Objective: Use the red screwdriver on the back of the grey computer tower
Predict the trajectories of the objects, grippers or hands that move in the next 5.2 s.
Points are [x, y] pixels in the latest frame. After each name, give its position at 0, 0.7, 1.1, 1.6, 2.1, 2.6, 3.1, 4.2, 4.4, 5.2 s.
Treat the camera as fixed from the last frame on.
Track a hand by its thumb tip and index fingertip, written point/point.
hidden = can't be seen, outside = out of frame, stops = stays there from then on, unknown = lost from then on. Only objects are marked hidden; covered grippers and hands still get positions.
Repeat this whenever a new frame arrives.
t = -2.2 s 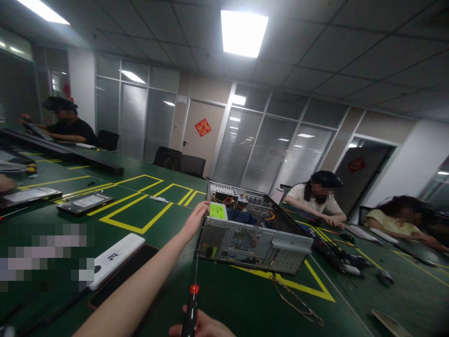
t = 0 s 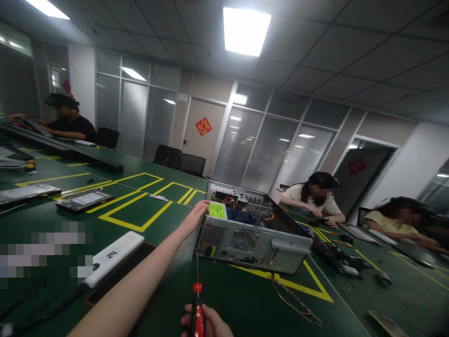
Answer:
right hand: [197, 300]/[187, 308] [202, 300]/[190, 307] [197, 310]/[196, 313] [201, 311]/[188, 309] [199, 311]/[191, 313] [203, 304]/[183, 305] [201, 309]/[188, 312] [199, 317]/[184, 305] [200, 313]/[183, 305] [202, 308]/[190, 312]

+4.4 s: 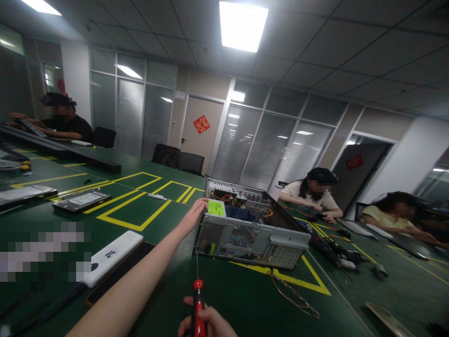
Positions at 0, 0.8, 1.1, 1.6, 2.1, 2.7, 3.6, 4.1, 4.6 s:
red and black screwdriver: [199, 291] [196, 290] [195, 292] [200, 291] [198, 292] [198, 292] [198, 291] [197, 292] [211, 273]
right hand: [200, 309]/[184, 302] [202, 304]/[190, 309] [202, 302]/[183, 305] [201, 303]/[195, 310] [203, 300]/[189, 303] [200, 305]/[190, 307] [201, 297]/[191, 304] [203, 298]/[188, 307] [215, 274]/[203, 276]

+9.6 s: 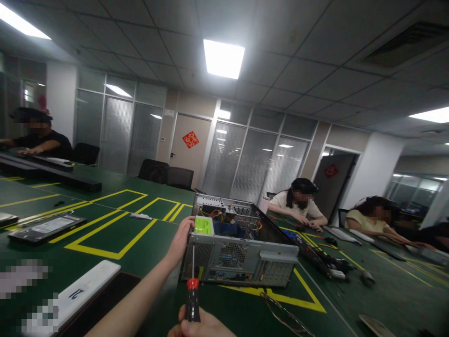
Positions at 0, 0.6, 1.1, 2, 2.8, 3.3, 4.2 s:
red and black screwdriver: hidden [189, 290] [197, 293] [201, 289] [198, 291] [199, 290] [221, 291]

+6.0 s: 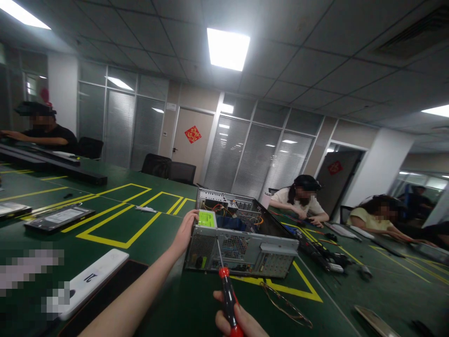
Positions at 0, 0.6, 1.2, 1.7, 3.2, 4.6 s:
red and black screwdriver: [225, 280] [219, 279] [220, 284] [217, 284] [224, 280] [221, 285]
right hand: [237, 303]/[215, 296] [231, 326]/[207, 300] [231, 323]/[208, 297] [227, 336]/[204, 305] [238, 312]/[216, 303] [228, 301]/[215, 306]

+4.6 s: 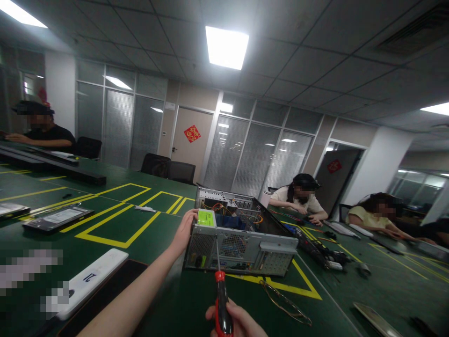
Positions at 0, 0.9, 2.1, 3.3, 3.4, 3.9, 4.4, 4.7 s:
red and black screwdriver: [220, 284] [221, 285] [224, 285] [226, 286] [218, 290] [209, 284] [206, 283] [202, 280]
right hand: [228, 300]/[215, 304] [222, 289]/[214, 300] [224, 289]/[216, 309] [228, 287]/[215, 301] [222, 290]/[208, 306] [212, 283]/[199, 301] [204, 281]/[200, 298] [201, 275]/[194, 290]

